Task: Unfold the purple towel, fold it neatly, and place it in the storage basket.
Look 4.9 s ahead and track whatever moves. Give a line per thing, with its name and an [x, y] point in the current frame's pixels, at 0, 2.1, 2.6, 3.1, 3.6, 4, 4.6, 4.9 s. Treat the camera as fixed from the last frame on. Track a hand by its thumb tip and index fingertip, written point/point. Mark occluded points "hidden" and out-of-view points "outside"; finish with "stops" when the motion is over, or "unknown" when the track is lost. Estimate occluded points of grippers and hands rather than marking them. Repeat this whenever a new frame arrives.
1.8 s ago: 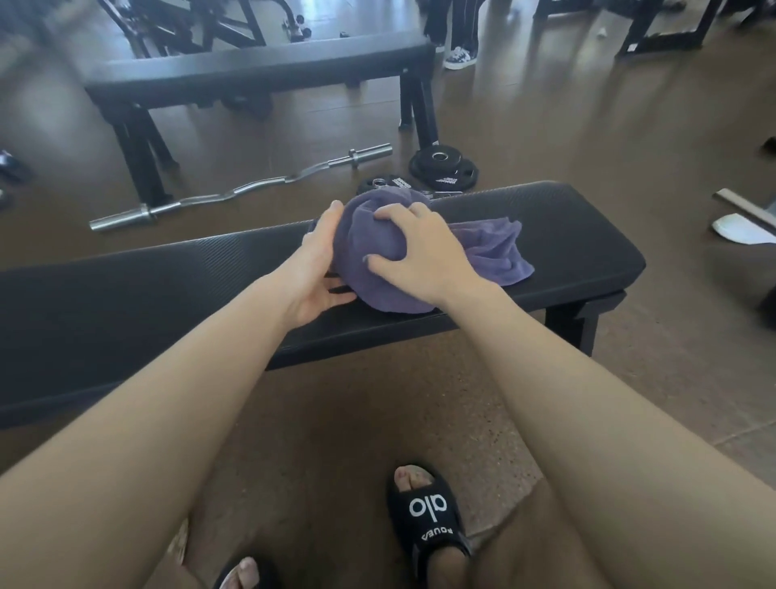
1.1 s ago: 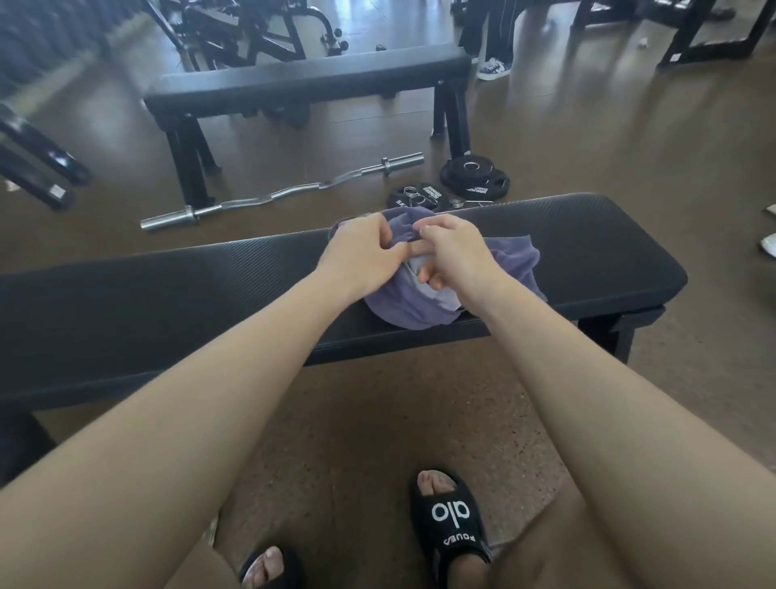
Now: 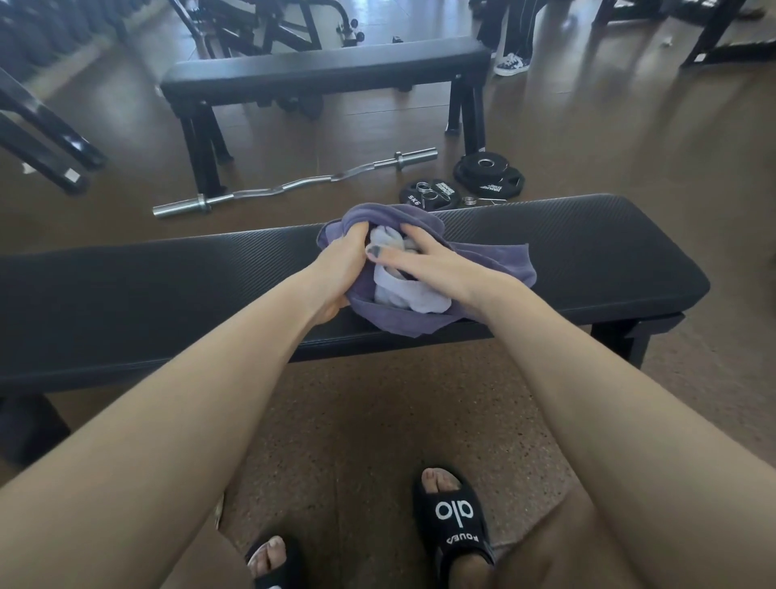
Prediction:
purple towel: [394, 285] [267, 336] [225, 311] [222, 320] [174, 183] [166, 221] [201, 291] [200, 303]
light blue-grey towel: [406, 273] [535, 250] stops
left hand: [367, 221]/[385, 242] [94, 291]/[133, 296] [177, 252]/[215, 253] [59, 226]/[94, 210] outside outside outside outside
right hand: [363, 248]/[390, 223] [408, 269]/[421, 251] [188, 355]/[224, 320] [297, 301]/[297, 314] [307, 50]/[316, 58] [318, 199]/[339, 203] [343, 326]/[362, 332] [329, 368]/[355, 355]

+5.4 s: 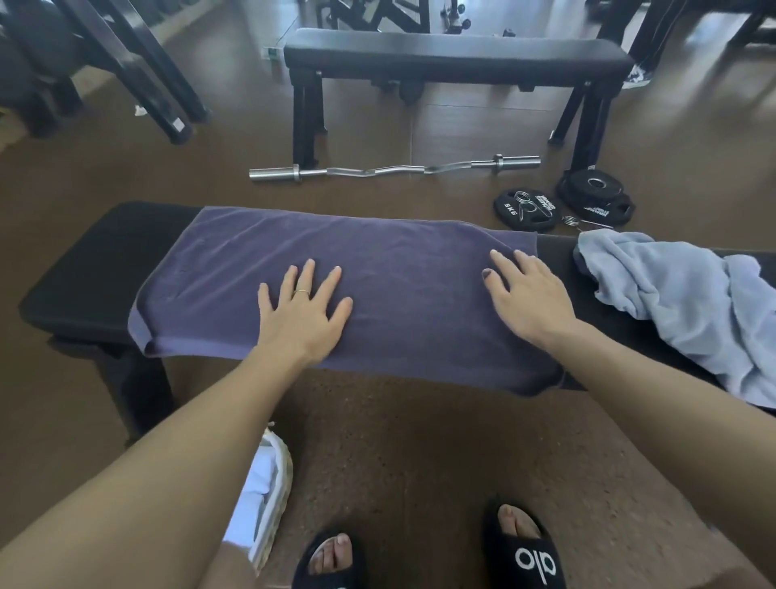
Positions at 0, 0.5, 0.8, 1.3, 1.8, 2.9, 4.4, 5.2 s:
purple towel: [358, 295] [365, 293] [364, 293] [361, 291] [364, 292] [355, 293] [306, 284] [235, 297]
left hand: [346, 295]/[337, 265] [345, 291]/[336, 259] [342, 290]/[333, 259] [342, 291]/[333, 261] [306, 292]/[290, 263] [410, 352]/[392, 294] [249, 265]/[247, 285] [102, 332]/[114, 330]
right hand: [492, 270]/[497, 251] [521, 235]/[515, 238] [519, 246]/[536, 224] [532, 305]/[565, 279] [545, 319]/[580, 283] [514, 314]/[525, 270] [353, 192]/[372, 163] [182, 223]/[194, 196]

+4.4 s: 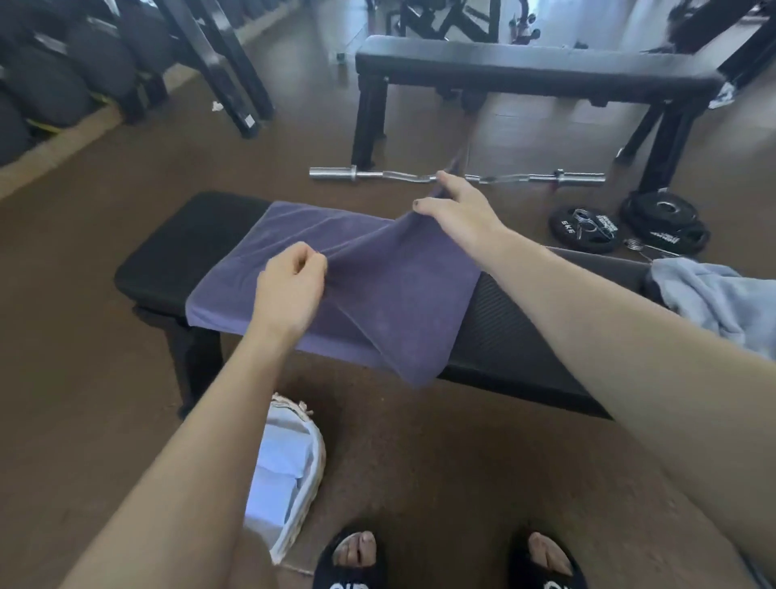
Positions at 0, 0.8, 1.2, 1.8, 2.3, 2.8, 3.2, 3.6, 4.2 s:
purple towel: [364, 285] [293, 291] [287, 287] [291, 281] [299, 280] [372, 241] [444, 206] [488, 142] [484, 284]
left hand: [315, 262]/[310, 282] [176, 312]/[186, 311] [251, 298]/[268, 329] [349, 359]/[338, 345] [293, 355]/[297, 365] [235, 189]/[231, 199] [278, 105]/[275, 105] [350, 20]/[354, 25] [348, 300]/[348, 313]
right hand: [416, 200]/[436, 173] [252, 218]/[264, 193] [339, 236]/[353, 204] [384, 249]/[402, 209] [440, 233]/[428, 233] [523, 160]/[534, 152] [598, 127]/[616, 111] [693, 35]/[702, 25] [598, 319]/[607, 321]

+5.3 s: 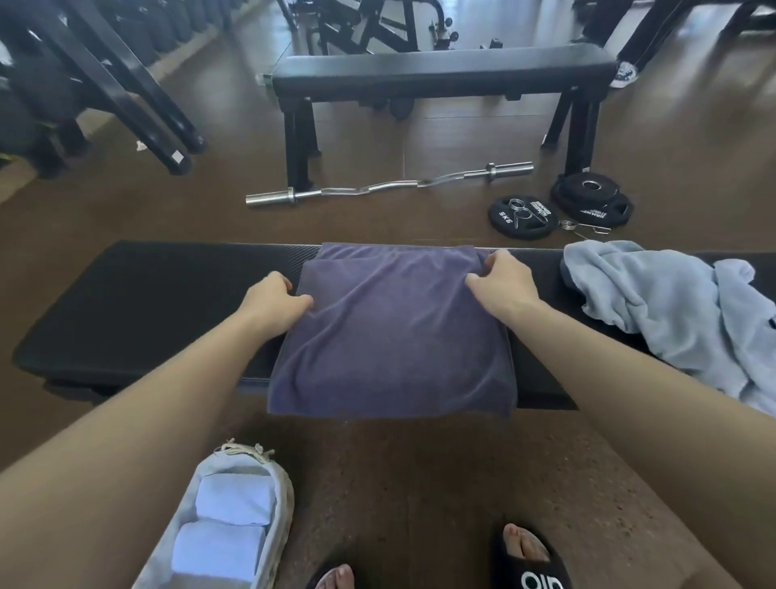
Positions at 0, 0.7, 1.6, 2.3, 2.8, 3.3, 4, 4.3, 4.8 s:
left hand: [308, 299]/[292, 295] [315, 257]/[311, 254] [317, 242]/[313, 249] [356, 239]/[367, 240] [354, 237]/[358, 235] [376, 274]/[386, 251] [295, 360]/[266, 354] [274, 368]/[253, 361] [369, 383]/[359, 351]
right hand: [471, 273]/[485, 265] [482, 260]/[479, 265] [502, 257]/[506, 253] [441, 244]/[437, 245] [447, 235]/[447, 239] [394, 291]/[388, 273] [485, 378]/[518, 344] [480, 389]/[519, 355] [475, 357]/[501, 301]

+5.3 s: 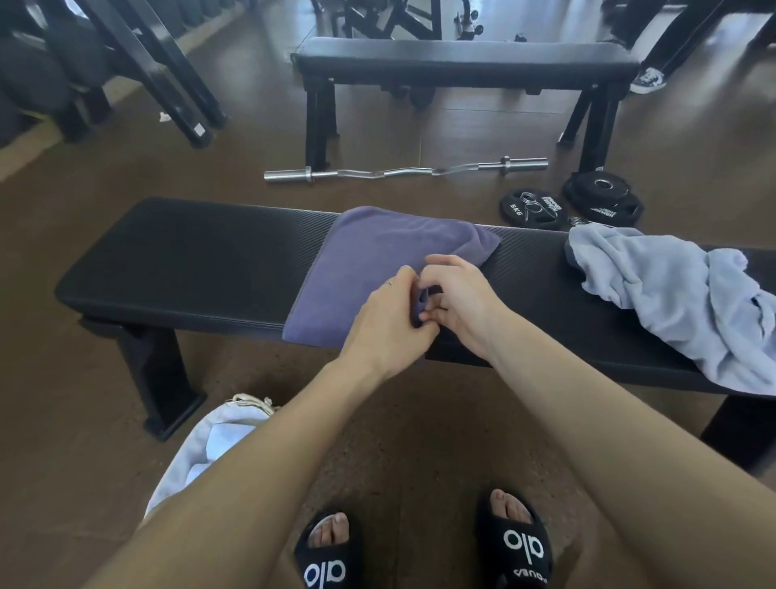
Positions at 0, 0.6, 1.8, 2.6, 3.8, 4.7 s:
purple towel: [378, 270] [375, 274] [344, 285] [349, 278] [357, 252] [374, 234]
left hand: [435, 318]/[424, 298] [382, 289]/[377, 296] [280, 316]/[279, 328] [289, 310]/[300, 318] [301, 271]/[292, 279] [314, 191]/[297, 223]
right hand: [419, 283]/[421, 264] [450, 222]/[447, 218] [333, 233]/[336, 205] [353, 353]/[375, 294] [412, 271]/[400, 266] [428, 191]/[426, 194]

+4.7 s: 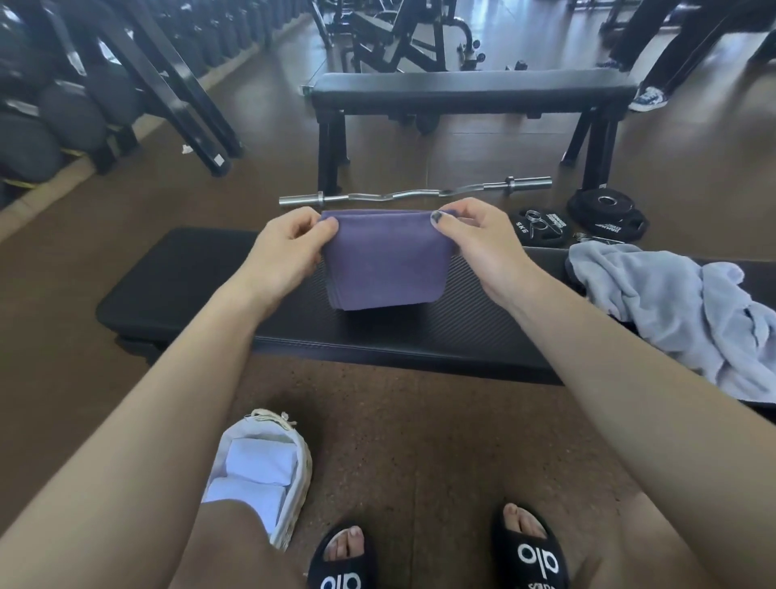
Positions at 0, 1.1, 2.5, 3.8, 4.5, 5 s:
purple towel: [386, 257] [383, 328] [382, 322] [384, 325] [382, 305] [381, 304]
left hand: [332, 220]/[317, 249] [354, 370]/[357, 371] [334, 328]/[343, 335] [363, 375]/[367, 345] [337, 291]/[336, 289] [366, 331]/[358, 304]
right hand: [434, 217]/[432, 220] [432, 343]/[432, 336] [409, 346]/[406, 330] [420, 364]/[414, 327] [415, 292]/[425, 305] [410, 321]/[401, 289]

